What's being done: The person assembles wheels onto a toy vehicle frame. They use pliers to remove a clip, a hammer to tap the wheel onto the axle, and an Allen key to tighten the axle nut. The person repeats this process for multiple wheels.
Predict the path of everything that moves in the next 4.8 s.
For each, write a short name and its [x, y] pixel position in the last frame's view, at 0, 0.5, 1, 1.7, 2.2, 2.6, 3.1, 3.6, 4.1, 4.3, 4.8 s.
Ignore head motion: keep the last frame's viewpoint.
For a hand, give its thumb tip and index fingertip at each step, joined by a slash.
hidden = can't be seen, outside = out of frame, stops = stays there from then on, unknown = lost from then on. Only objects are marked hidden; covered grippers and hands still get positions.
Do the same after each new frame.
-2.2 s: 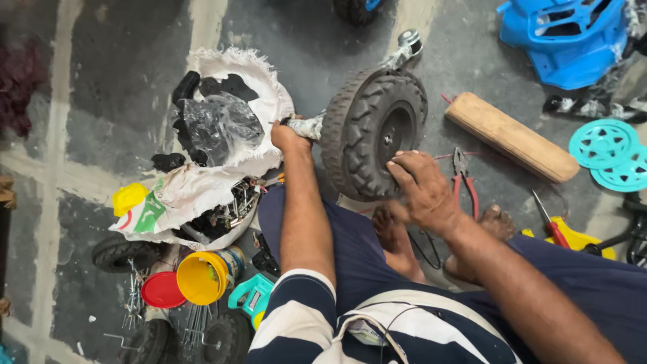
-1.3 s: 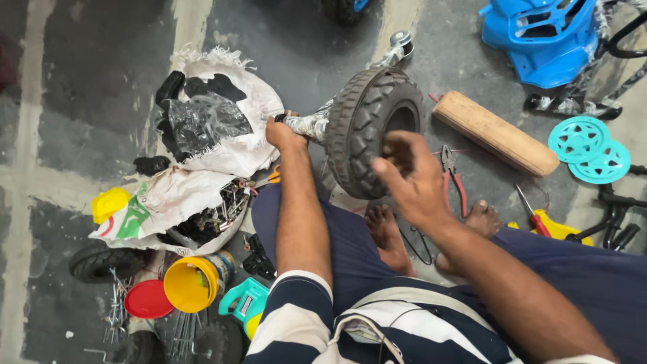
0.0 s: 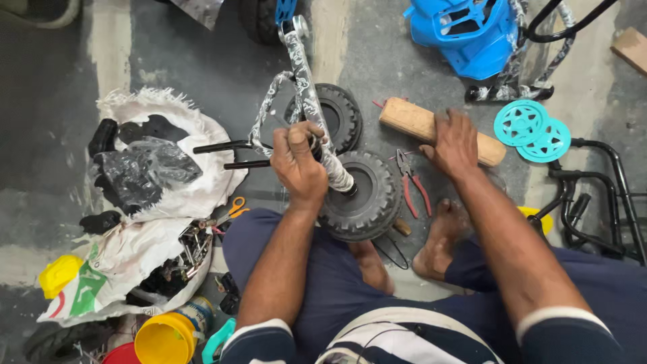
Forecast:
black-and-white patterned toy vehicle frame: [308, 111] [309, 107] [314, 99] [295, 109] [320, 97] [337, 93] [381, 89] [376, 101] [362, 145] [364, 136] [370, 130]
black treaded toy wheel: [358, 196] [362, 176] [354, 172] [328, 199] [333, 188] [348, 180] [375, 170] [371, 179] [349, 216] [354, 205] [354, 196]
black treaded toy wheel: [332, 119] [332, 119] [343, 117] [413, 77] [433, 113] stops
wooden block: [441, 131] [451, 151] [467, 185] stops
left hand: [295, 128]/[310, 136] [284, 122]/[298, 130] [283, 128]/[296, 137] [321, 125]/[324, 122] [349, 109]/[351, 110] [333, 124]/[312, 98] [262, 206]/[252, 206] [280, 199]/[278, 194] [271, 238]/[263, 217] [275, 233]/[273, 216] [211, 84]/[182, 85]
right hand: [422, 149]/[437, 116] [444, 158]/[438, 132] [359, 133]/[380, 128] [432, 84]/[453, 78] [346, 115]/[348, 101] [355, 86]/[355, 91] [440, 75]/[432, 86] [408, 92]/[404, 100] [387, 156]/[385, 172] [385, 152]/[385, 167] [405, 155]/[400, 168]

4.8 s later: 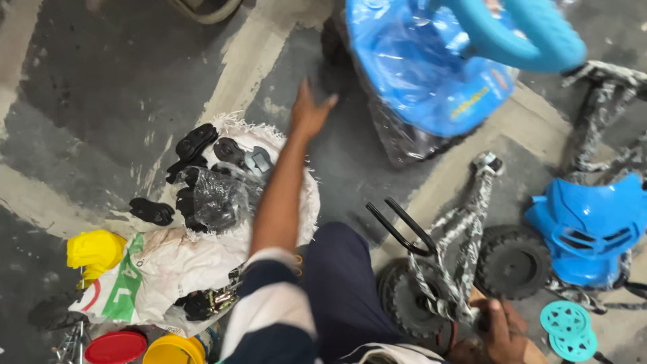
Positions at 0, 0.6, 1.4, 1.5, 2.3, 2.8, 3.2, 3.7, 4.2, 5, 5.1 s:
black-and-white patterned toy vehicle frame: [467, 248] [472, 261] [449, 258] [475, 250] [593, 304] [588, 289] [594, 311] [596, 327] outside outside outside
black treaded toy wheel: [414, 298] [413, 294] [400, 325] [420, 319] outside [463, 359] outside outside [533, 342] [543, 350] [545, 356]
wooden block: [526, 344] [526, 344] [526, 344] [526, 344] [526, 344] [526, 344] outside outside outside stops
small black axle spacer: hidden [359, 30] [300, 187] [306, 197] outside outside hidden hidden hidden hidden outside
left hand: [335, 99]/[302, 77] [369, 106]/[366, 80] [306, 174]/[305, 165] [314, 189]/[311, 182] outside/[622, 361] [588, 354]/[613, 343] [578, 334]/[570, 308] [589, 328]/[551, 312] outside/[629, 360] outside outside
right hand: [496, 304]/[478, 306] [502, 304]/[484, 310] [443, 311]/[448, 293] [454, 292]/[456, 276] [512, 296]/[523, 286] [504, 283]/[539, 269] [512, 316]/[566, 314] [496, 313]/[526, 300] [518, 306]/[539, 290] [538, 301]/[550, 287] [539, 301]/[552, 287]

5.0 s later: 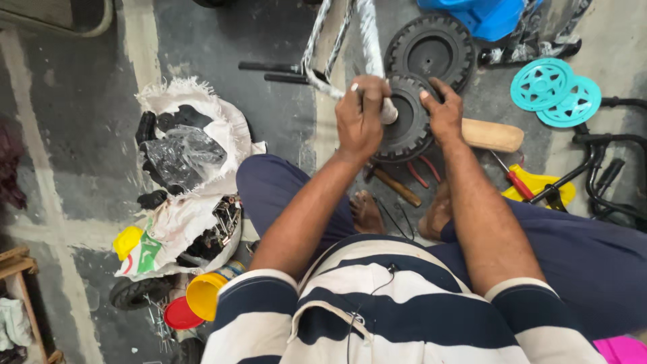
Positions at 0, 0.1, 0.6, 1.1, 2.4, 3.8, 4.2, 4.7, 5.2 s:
black-and-white patterned toy vehicle frame: [369, 51] [366, 51] [357, 55] [347, 62] [319, 70] [322, 61] [321, 58] [321, 71] [324, 68]
black treaded toy wheel: [402, 117] [404, 120] [408, 125] [398, 123] [369, 170] [376, 139] [374, 158] [373, 164] [377, 151]
black treaded toy wheel: [431, 58] [431, 58] [432, 61] [450, 59] [410, 87] [436, 57] [434, 94] [437, 104] [487, 85]
small black axle spacer: hidden [371, 107] [362, 123] [364, 122] hidden hidden hidden hidden hidden
left hand: [375, 82]/[382, 87] [395, 112]/[377, 93] [381, 124]/[369, 107] [386, 122]/[368, 107] [359, 112]/[360, 93] [351, 111]/[357, 101] stops
right hand: [423, 96]/[431, 80] [422, 96]/[431, 79] [443, 79]/[465, 80] [472, 63]/[504, 52] [367, 116]/[369, 97] [440, 109]/[489, 57] [437, 149]/[413, 145] [427, 160]/[430, 146] [568, 124]/[547, 82]

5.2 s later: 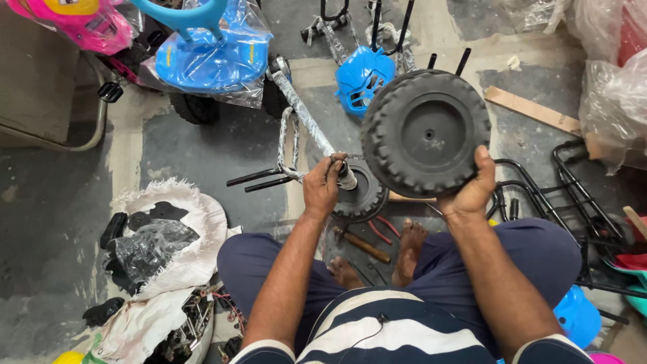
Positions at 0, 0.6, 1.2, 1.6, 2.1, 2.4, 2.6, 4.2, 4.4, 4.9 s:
black-and-white patterned toy vehicle frame: [313, 131] [308, 125] [290, 120] [289, 101] [297, 100] [300, 98] [296, 103] hidden [290, 107] [286, 91]
black treaded toy wheel: [358, 192] [357, 194] [364, 208] [365, 210] [363, 217] hidden hidden hidden hidden hidden
black treaded toy wheel: [428, 133] [392, 125] [353, 132] [342, 144] [337, 154] [343, 150] [339, 154] [330, 176] [356, 140] [354, 146]
left hand: [338, 162]/[342, 155] [343, 159]/[345, 153] [355, 169]/[351, 154] [362, 172]/[353, 146] [367, 172]/[363, 143] [365, 170]/[361, 141] [358, 169]/[360, 140] unknown
right hand: [482, 149]/[462, 131] [409, 156]/[440, 104] [419, 126]/[386, 116] [393, 136]/[396, 110] [365, 220]/[331, 154] [357, 214]/[339, 148] [349, 218]/[334, 153] [348, 221]/[344, 174] [361, 265]/[345, 251] [371, 250]/[367, 237]

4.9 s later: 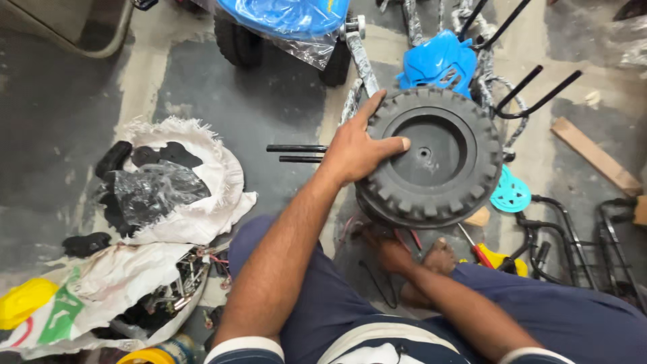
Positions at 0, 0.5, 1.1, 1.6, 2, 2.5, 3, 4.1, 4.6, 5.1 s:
black-and-white patterned toy vehicle frame: [364, 76] [359, 80] [355, 81] [357, 82] [360, 82] [363, 83] [361, 83] [307, 171] [310, 177] [314, 184]
black treaded toy wheel: [427, 157] [426, 144] [423, 145] [425, 147] [427, 149] [420, 155] [419, 156] [432, 182] [432, 194] [431, 208]
wooden-handled hammer: [370, 237] [488, 171] [448, 144] [457, 132] [484, 119] [461, 157] [475, 152] [380, 270] [375, 256] [380, 266]
left hand: [405, 147]/[380, 92] [405, 133]/[383, 85] [404, 133]/[383, 84] [404, 134]/[383, 85] [404, 136]/[385, 85] [410, 148]/[384, 95] [411, 149]/[378, 94] [414, 163]/[407, 146] unknown
right hand: [379, 256]/[377, 242] [525, 235]/[516, 182] [477, 174]/[460, 133] [483, 175]/[472, 132] [496, 174]/[490, 132] [486, 193]/[474, 156] [492, 192]/[478, 152] [369, 272]/[356, 262] [388, 250]/[388, 247] [363, 257]/[357, 247]

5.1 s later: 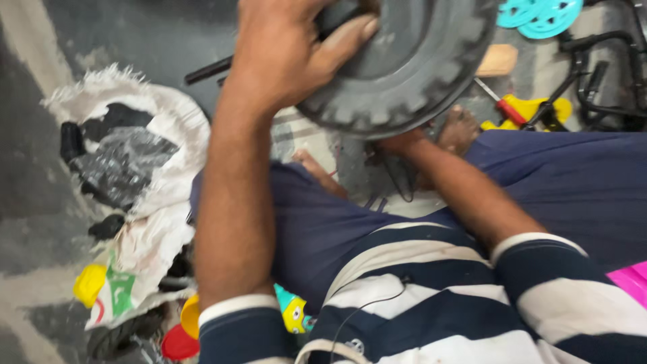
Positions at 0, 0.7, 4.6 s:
black treaded toy wheel: [396, 51] [339, 35] hidden
left hand: [362, 30]/[359, 2] [320, 42]/[312, 5] [226, 97]/[220, 88]
right hand: [375, 135]/[367, 126] [634, 78]/outside [328, 96]/[321, 96]

